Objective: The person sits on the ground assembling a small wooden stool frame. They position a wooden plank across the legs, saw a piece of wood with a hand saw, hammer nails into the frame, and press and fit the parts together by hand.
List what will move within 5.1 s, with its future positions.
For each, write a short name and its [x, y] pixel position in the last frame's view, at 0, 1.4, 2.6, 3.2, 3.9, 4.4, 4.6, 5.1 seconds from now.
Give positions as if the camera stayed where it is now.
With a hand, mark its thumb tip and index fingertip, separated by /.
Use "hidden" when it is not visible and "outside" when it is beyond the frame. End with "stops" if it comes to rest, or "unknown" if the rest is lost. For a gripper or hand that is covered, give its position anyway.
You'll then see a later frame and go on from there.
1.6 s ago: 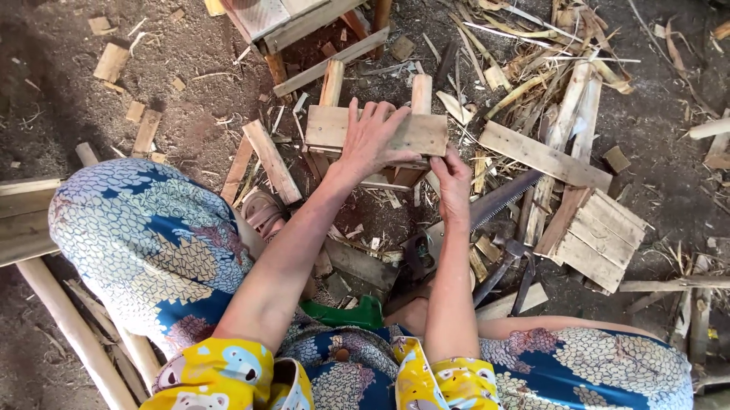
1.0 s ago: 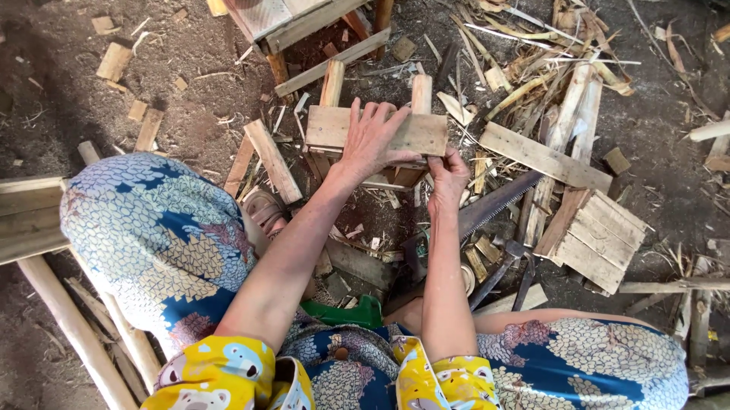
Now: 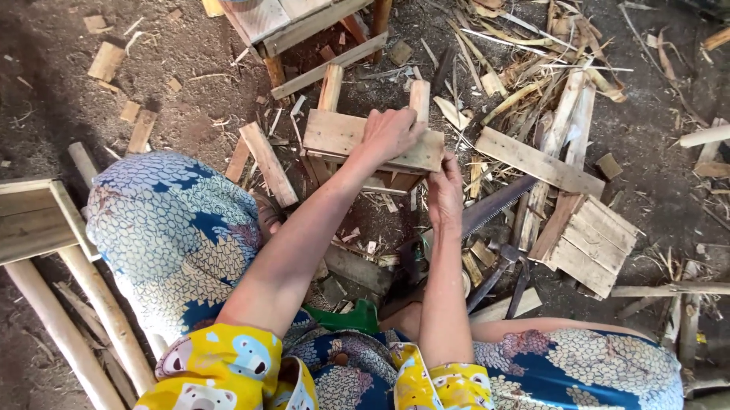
short flat wooden plank: [374, 140] [390, 134] [402, 130] [385, 136] [379, 137] [379, 142] stops
small wooden stool frame with round legs: [372, 156] [379, 150] [390, 144] [382, 153] stops
left hand: [422, 125]/[411, 131] [415, 170]/[416, 124] [315, 136]/[318, 122] [309, 144]/[309, 128] [421, 175]/[420, 117] [420, 175]/[413, 125] stops
right hand: [429, 159]/[432, 151] [439, 150]/[448, 134] [459, 148]/[453, 139] [452, 158]/[446, 150] [465, 165]/[444, 155] [463, 108]/[438, 112] [453, 103]/[427, 114] [457, 100]/[419, 116]

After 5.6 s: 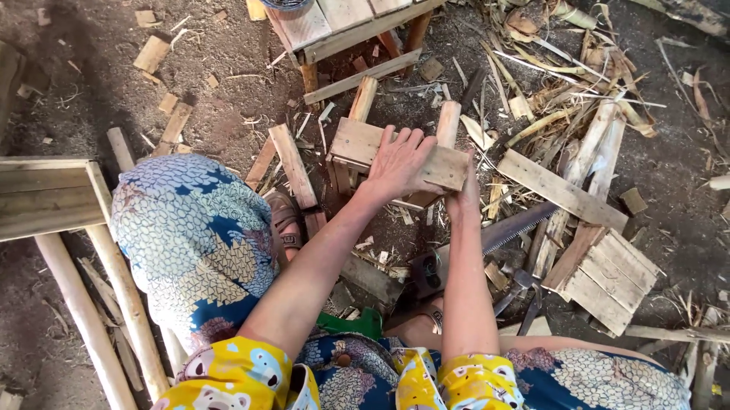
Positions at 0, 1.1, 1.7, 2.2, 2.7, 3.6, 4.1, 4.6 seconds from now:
short flat wooden plank: [399, 154] [401, 151] [400, 152] [400, 151] [400, 151] [457, 167] [463, 170] [443, 164]
small wooden stool frame with round legs: [395, 169] [395, 169] [395, 169] [395, 169] [395, 169] [428, 176] [434, 179] [425, 178]
left hand: [437, 192]/[434, 140] [439, 191]/[443, 142] [445, 195]/[447, 145] [421, 133]/[425, 123] [298, 133]/[321, 125] [355, 135]/[393, 139] [367, 147]/[405, 142] [362, 138]/[382, 136]
right hand: [475, 151]/[453, 146] [447, 193]/[467, 162] [521, 272]/[518, 272] [505, 291]/[508, 285] [461, 184]/[465, 174] [502, 198]/[493, 190] [507, 204]/[496, 198] [491, 197]/[484, 189]

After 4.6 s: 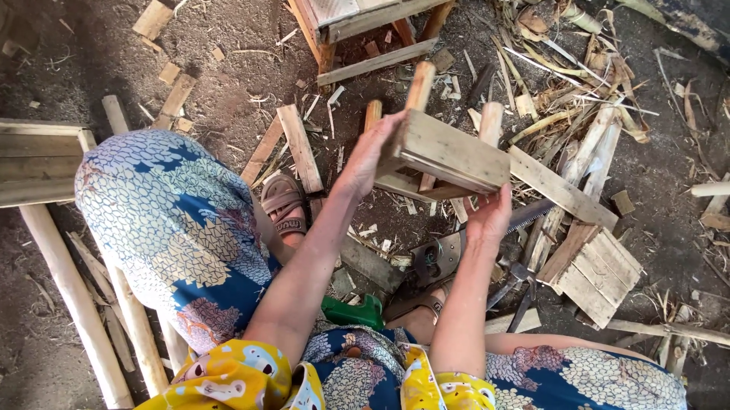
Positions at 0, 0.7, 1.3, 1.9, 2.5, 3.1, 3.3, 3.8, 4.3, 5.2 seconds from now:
short flat wooden plank: [455, 149] [423, 140] [419, 139] [417, 141] [416, 139] [417, 147] [414, 159] [387, 185] [383, 181] [450, 176]
small wooden stool frame with round legs: [438, 162] [416, 160] [413, 157] [411, 159] [413, 158] [409, 164] [406, 168] [415, 164] [414, 163] [430, 139]
left hand: [392, 111]/[409, 112] [367, 117]/[366, 109] [357, 113]/[361, 106] [356, 114]/[361, 107] [357, 113]/[364, 107] [350, 114]/[361, 115] [343, 107]/[365, 112] [340, 103]/[366, 110] [341, 107]/[370, 112] [486, 216]/[528, 146]
right hand: [507, 180]/[499, 174] [480, 167]/[484, 157] [499, 170]/[486, 156] [488, 161]/[483, 163] [496, 160]/[487, 159] [477, 156]/[466, 173] [467, 183]/[461, 192] [413, 215]/[409, 216] [395, 205]/[379, 211] [558, 153]/[531, 168]

